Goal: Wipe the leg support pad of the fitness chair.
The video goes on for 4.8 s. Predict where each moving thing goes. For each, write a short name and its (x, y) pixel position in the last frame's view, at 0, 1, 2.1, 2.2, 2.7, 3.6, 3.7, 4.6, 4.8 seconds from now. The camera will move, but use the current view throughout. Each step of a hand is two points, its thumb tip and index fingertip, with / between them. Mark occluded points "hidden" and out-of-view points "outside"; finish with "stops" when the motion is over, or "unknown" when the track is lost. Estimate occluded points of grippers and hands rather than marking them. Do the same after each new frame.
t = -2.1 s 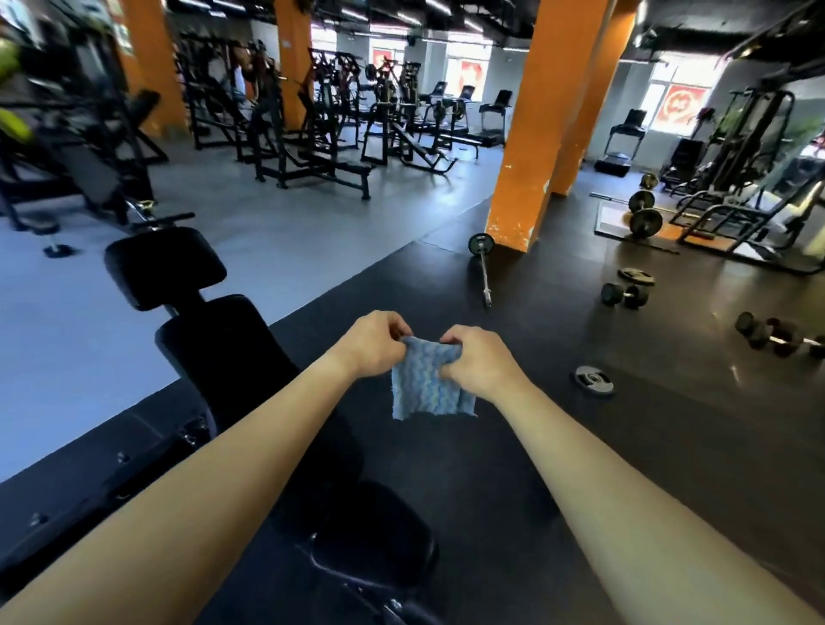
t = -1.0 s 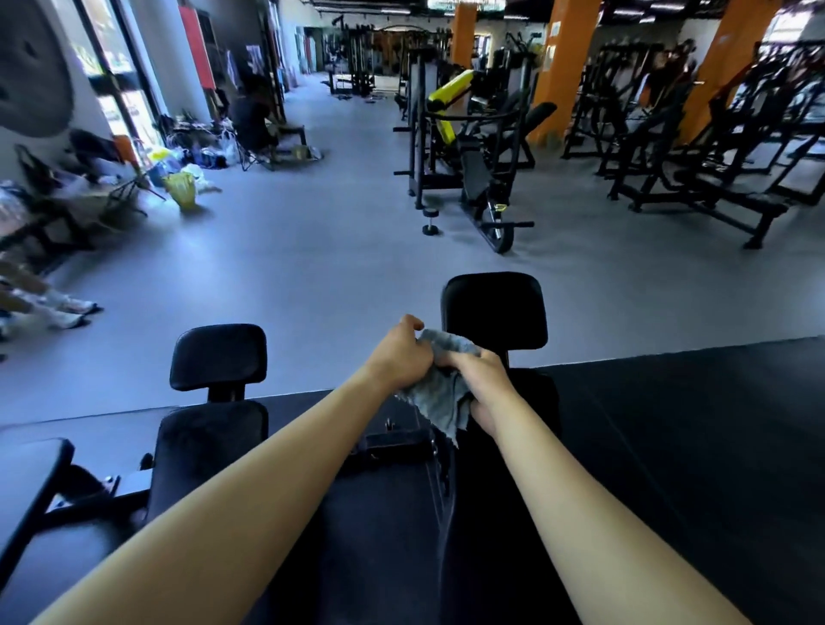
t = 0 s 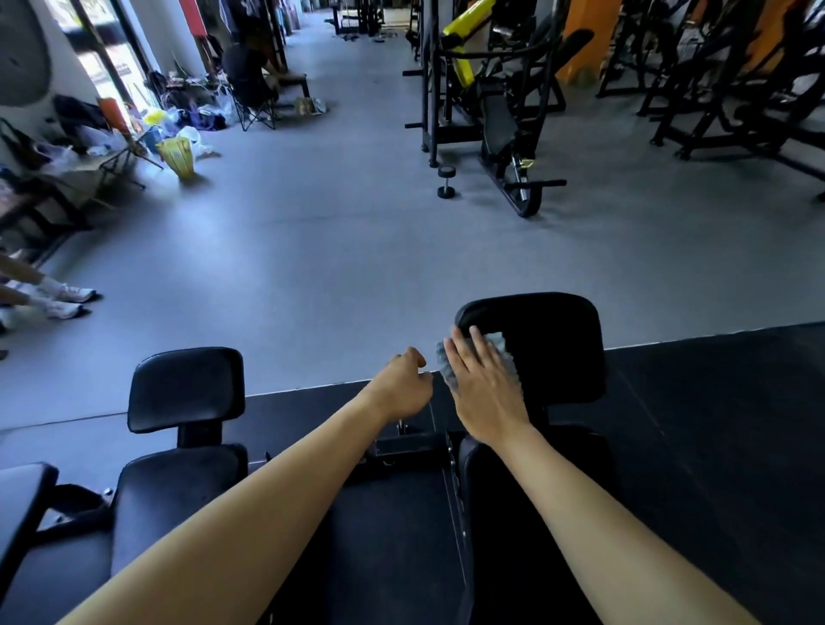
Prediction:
blue-grey cleaning cloth: (474, 360) (470, 310) (473, 338) (473, 341) (474, 360) (476, 392) (478, 350) (498, 308) (500, 319)
left hand: (428, 371)/(422, 360) (454, 336)/(455, 325) (437, 375)/(442, 387) (434, 377)/(439, 384) (422, 381)/(426, 387) (405, 388)/(414, 394) (402, 378)/(417, 382) (465, 315)/(474, 304) (461, 310)/(471, 308)
right hand: (459, 373)/(455, 333) (473, 311)/(474, 303) (451, 298)/(470, 312) (442, 322)/(458, 329) (444, 330)/(463, 333) (442, 372)/(453, 365) (437, 338)/(451, 332) (510, 324)/(507, 301) (522, 330)/(517, 298)

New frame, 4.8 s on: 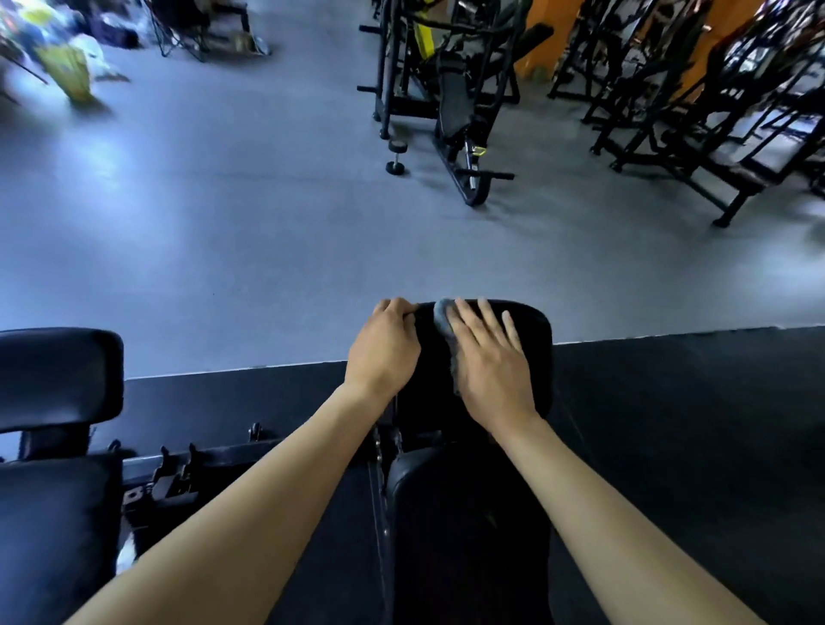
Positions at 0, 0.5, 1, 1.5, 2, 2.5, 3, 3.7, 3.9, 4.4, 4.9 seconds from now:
blue-grey cleaning cloth: (447, 329) (472, 333) (479, 341) (489, 348) (476, 344) (484, 339) (492, 346) (529, 374) (527, 366) (519, 384) (513, 366)
left hand: (404, 317)/(415, 313) (400, 318)/(409, 314) (398, 324)/(411, 314) (399, 332)/(413, 318) (399, 330)/(415, 318) (397, 335)/(414, 319) (436, 327)/(449, 304) (474, 305)/(483, 311) stops
right hand: (471, 344)/(468, 306) (459, 286)/(463, 301) (482, 289)/(483, 306) (501, 304)/(500, 311) (488, 302)/(488, 308) (501, 290)/(499, 309) (515, 317)/(513, 301) (558, 345)/(533, 352) (557, 332)/(535, 347) (564, 352)/(540, 360) (567, 335)/(543, 344)

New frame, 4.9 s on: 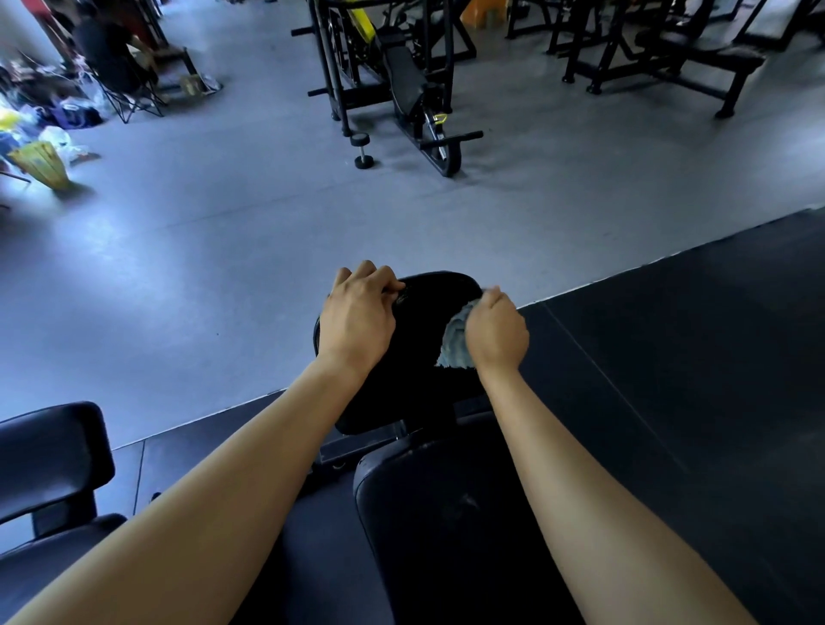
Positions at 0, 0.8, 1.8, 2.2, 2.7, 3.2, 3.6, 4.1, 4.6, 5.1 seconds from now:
blue-grey cleaning cloth: (456, 338) hidden (320, 337) (343, 326) (468, 339) (463, 329) (436, 336) (354, 371) (329, 396) (325, 415)
left hand: (384, 288)/(394, 292) (330, 317)/(346, 295) (308, 373)/(318, 351) (314, 357)/(319, 337) (361, 367)/(363, 318) (363, 378)/(366, 318) (347, 382)/(363, 320) (331, 395)/(336, 371) (324, 424)/(328, 416) (329, 433)/(344, 427)
right hand: (500, 291)/(485, 306) (361, 340)/(351, 295) (338, 378)/(312, 338) (345, 367)/(345, 318) (473, 327)/(490, 298) (475, 335)/(472, 289) (444, 332)/(436, 298) (369, 409)/(347, 373) (342, 436)/(324, 392) (335, 440)/(325, 406)

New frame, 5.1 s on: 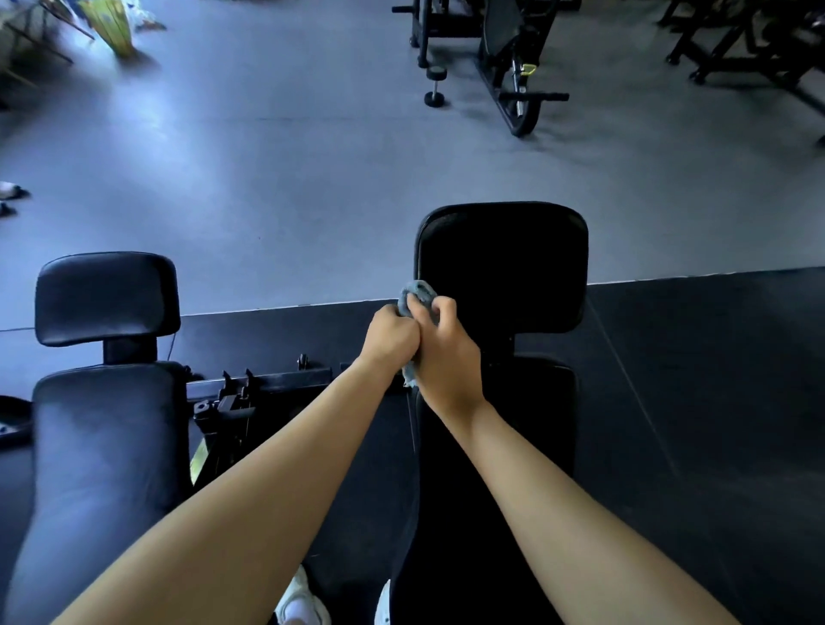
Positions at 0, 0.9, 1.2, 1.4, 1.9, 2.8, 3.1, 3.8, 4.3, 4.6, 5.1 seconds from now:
blue-grey cleaning cloth: (414, 309) (466, 333) (519, 339) (501, 335) (569, 331) (579, 308) (591, 279) (589, 281) (450, 278) (493, 264) (474, 313)
left hand: (414, 326)/(423, 326) (444, 351)/(427, 345) (448, 353)/(447, 360) (464, 340)/(456, 352) (525, 313)/(550, 281) (531, 297)/(565, 246) (532, 298)/(562, 250) (497, 271)/(499, 263) (431, 279)/(432, 276) (419, 298)/(415, 300) (393, 329)/(387, 338)
right hand: (417, 334)/(417, 301) (464, 349)/(477, 328) (533, 345)/(547, 330) (489, 349)/(506, 335) (606, 291)/(571, 308) (603, 273)/(573, 273) (605, 264)/(577, 258) (589, 289)/(594, 269) (454, 293)/(446, 276) (485, 283)/(488, 257) (481, 320)/(482, 297)

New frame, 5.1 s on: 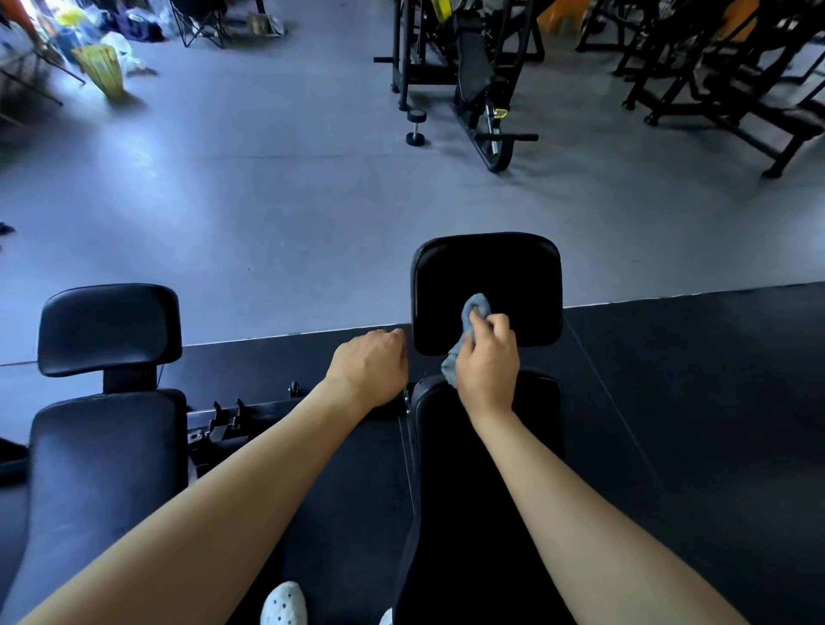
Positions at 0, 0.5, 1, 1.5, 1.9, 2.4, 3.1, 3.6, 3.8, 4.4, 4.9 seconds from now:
blue-grey cleaning cloth: (467, 331) (470, 375) (423, 379) (435, 377) (453, 375) (475, 374) (534, 359) (532, 364) (519, 367) (529, 362) (541, 362)
left hand: (396, 346)/(391, 354) (354, 389)/(353, 396) (351, 408)/(352, 417) (370, 400)/(374, 409) (389, 398)/(388, 407) (409, 391)/(407, 393) (466, 387)/(465, 377) (467, 376)/(464, 376) (467, 375)/(466, 375) (469, 377)/(469, 376) (493, 384)/(504, 371)
right hand: (473, 337)/(473, 316) (448, 388)/(441, 374) (413, 395)/(411, 393) (444, 401)/(413, 383) (443, 396)/(427, 375) (448, 388)/(442, 370) (532, 377)/(523, 360) (515, 364)/(504, 359) (499, 392)/(481, 366) (523, 384)/(512, 367) (544, 390)/(533, 365)

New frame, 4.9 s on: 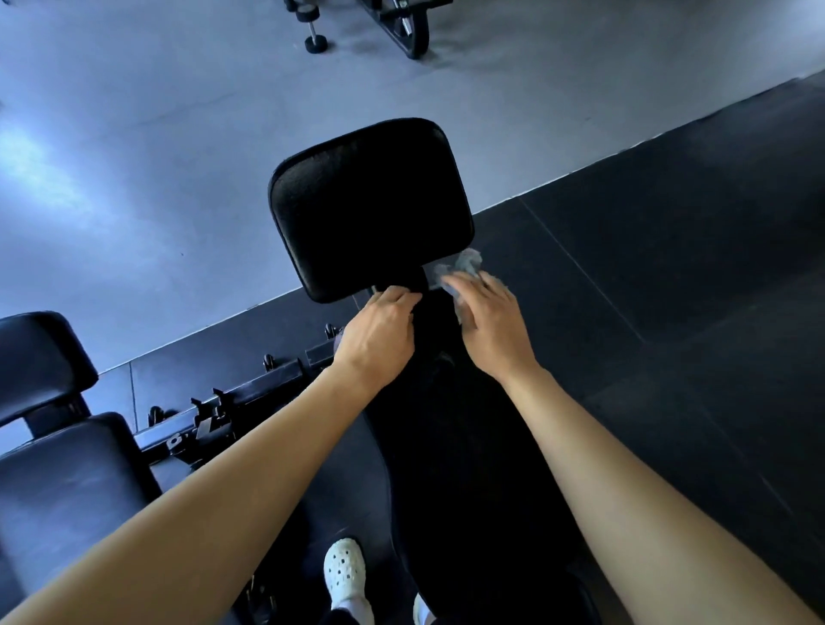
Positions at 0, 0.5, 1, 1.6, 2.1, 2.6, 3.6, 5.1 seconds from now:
blue-grey cleaning cloth: (458, 271) (472, 268) (481, 272) (480, 267) (449, 268) (445, 280) (358, 318) (349, 319)
left hand: (406, 313)/(418, 294) (412, 298)/(430, 290) (413, 296)/(431, 290) (409, 300)/(432, 290) (399, 320)/(434, 283) (341, 334)/(365, 308) (244, 400)/(273, 388) (257, 407)/(287, 394)
right hand: (468, 301)/(450, 276) (487, 268)/(468, 263) (501, 280)/(485, 278) (491, 284)/(478, 274) (456, 280)/(448, 268) (406, 302)/(409, 296) (336, 355)/(338, 339) (324, 360)/(339, 345)

